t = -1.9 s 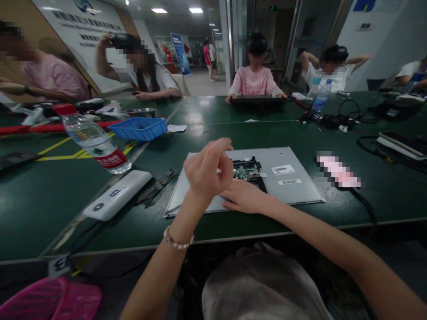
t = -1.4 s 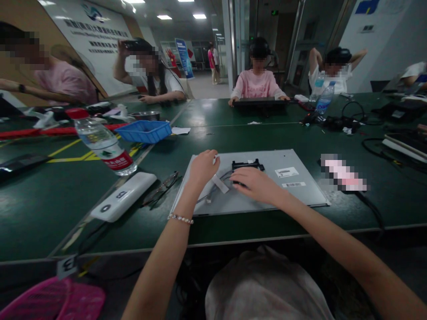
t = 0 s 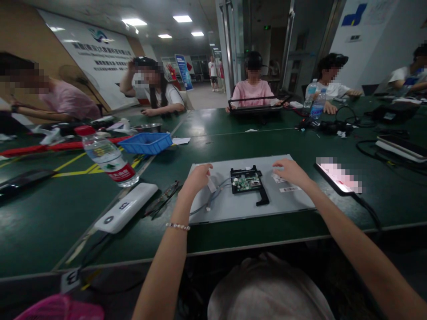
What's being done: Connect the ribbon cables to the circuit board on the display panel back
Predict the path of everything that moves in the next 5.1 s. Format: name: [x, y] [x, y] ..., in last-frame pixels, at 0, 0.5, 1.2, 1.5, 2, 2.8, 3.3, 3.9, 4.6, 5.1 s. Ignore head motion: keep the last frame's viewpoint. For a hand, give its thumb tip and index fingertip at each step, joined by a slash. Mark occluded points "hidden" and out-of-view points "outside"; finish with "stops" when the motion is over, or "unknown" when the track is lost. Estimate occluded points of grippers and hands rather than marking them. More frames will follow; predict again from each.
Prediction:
short white ribbon cable: [278, 178] [277, 178] [276, 179] [276, 179] [276, 179] hidden hidden [277, 179] [277, 179] [267, 177]
left hand: [203, 177]/[213, 169] [237, 181]/[237, 166] [240, 182]/[238, 166] [238, 179]/[235, 162] [238, 197]/[234, 168] stops
right hand: [275, 170]/[272, 166] [250, 171]/[247, 167] [262, 165]/[260, 166] [262, 168]/[260, 166] [262, 164]/[261, 165] [251, 170]/[248, 171] [252, 169]/[249, 168] [276, 178]/[273, 172] [276, 175]/[274, 176] [271, 174]/[266, 173]

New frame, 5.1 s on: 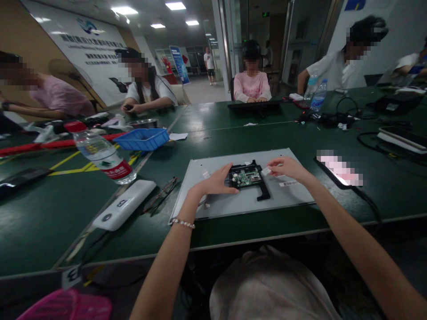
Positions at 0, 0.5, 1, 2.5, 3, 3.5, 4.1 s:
long white ribbon cable: [206, 175] [206, 175] [206, 175] hidden [210, 183] [213, 179] [215, 187]

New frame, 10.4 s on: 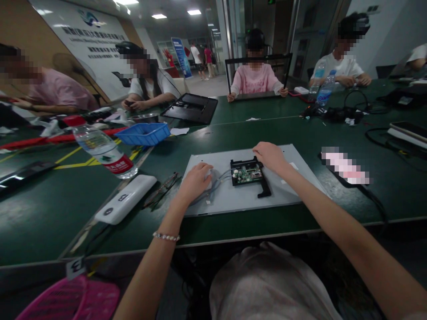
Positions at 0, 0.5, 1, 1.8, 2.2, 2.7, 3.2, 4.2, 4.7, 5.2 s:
left hand: [211, 175]/[215, 169] [210, 176]/[215, 169] [220, 172]/[223, 165] [233, 154]/[234, 161] [237, 160]/[237, 158] [234, 165]/[236, 160] stops
right hand: [257, 152]/[254, 153] [268, 156]/[268, 159] [268, 156]/[267, 157] [262, 152]/[260, 152] [259, 151]/[255, 151] [255, 155]/[251, 154] [253, 159]/[249, 161] stops

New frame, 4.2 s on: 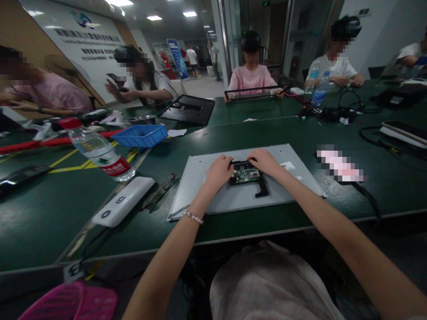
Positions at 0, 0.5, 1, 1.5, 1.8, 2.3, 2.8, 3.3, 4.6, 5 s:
short white ribbon cable: [271, 167] [271, 167] [271, 167] [271, 167] [271, 170] [269, 171] [261, 170] stops
left hand: [232, 165]/[234, 160] [232, 165]/[234, 160] [232, 165]/[235, 160] [233, 165]/[235, 160] [233, 165]/[234, 160] [233, 165]/[234, 160] [254, 175]/[259, 165] [263, 185]/[266, 176] [261, 183]/[265, 177] [237, 169]/[241, 158]
right hand: [250, 160]/[247, 161] [249, 159]/[248, 160] [249, 160]/[247, 162] [266, 163]/[261, 157] [271, 171]/[266, 169] [272, 168]/[268, 168] [265, 169]/[263, 168] [266, 171]/[263, 171] [266, 173]/[259, 172] [263, 163]/[261, 163]

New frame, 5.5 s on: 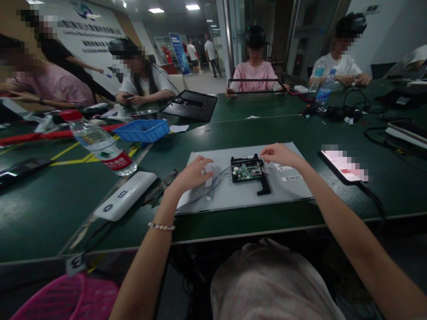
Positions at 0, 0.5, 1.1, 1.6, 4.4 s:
long white ribbon cable: [209, 180] [219, 171] [221, 180] [219, 178] [216, 175]
left hand: [213, 173]/[215, 164] [210, 163]/[211, 164] [214, 170]/[218, 165] [220, 181]/[222, 174] unknown
right hand: [262, 158]/[261, 159] [260, 158]/[258, 159] [239, 170]/[231, 165] [228, 205]/[220, 192] [228, 199]/[221, 194]

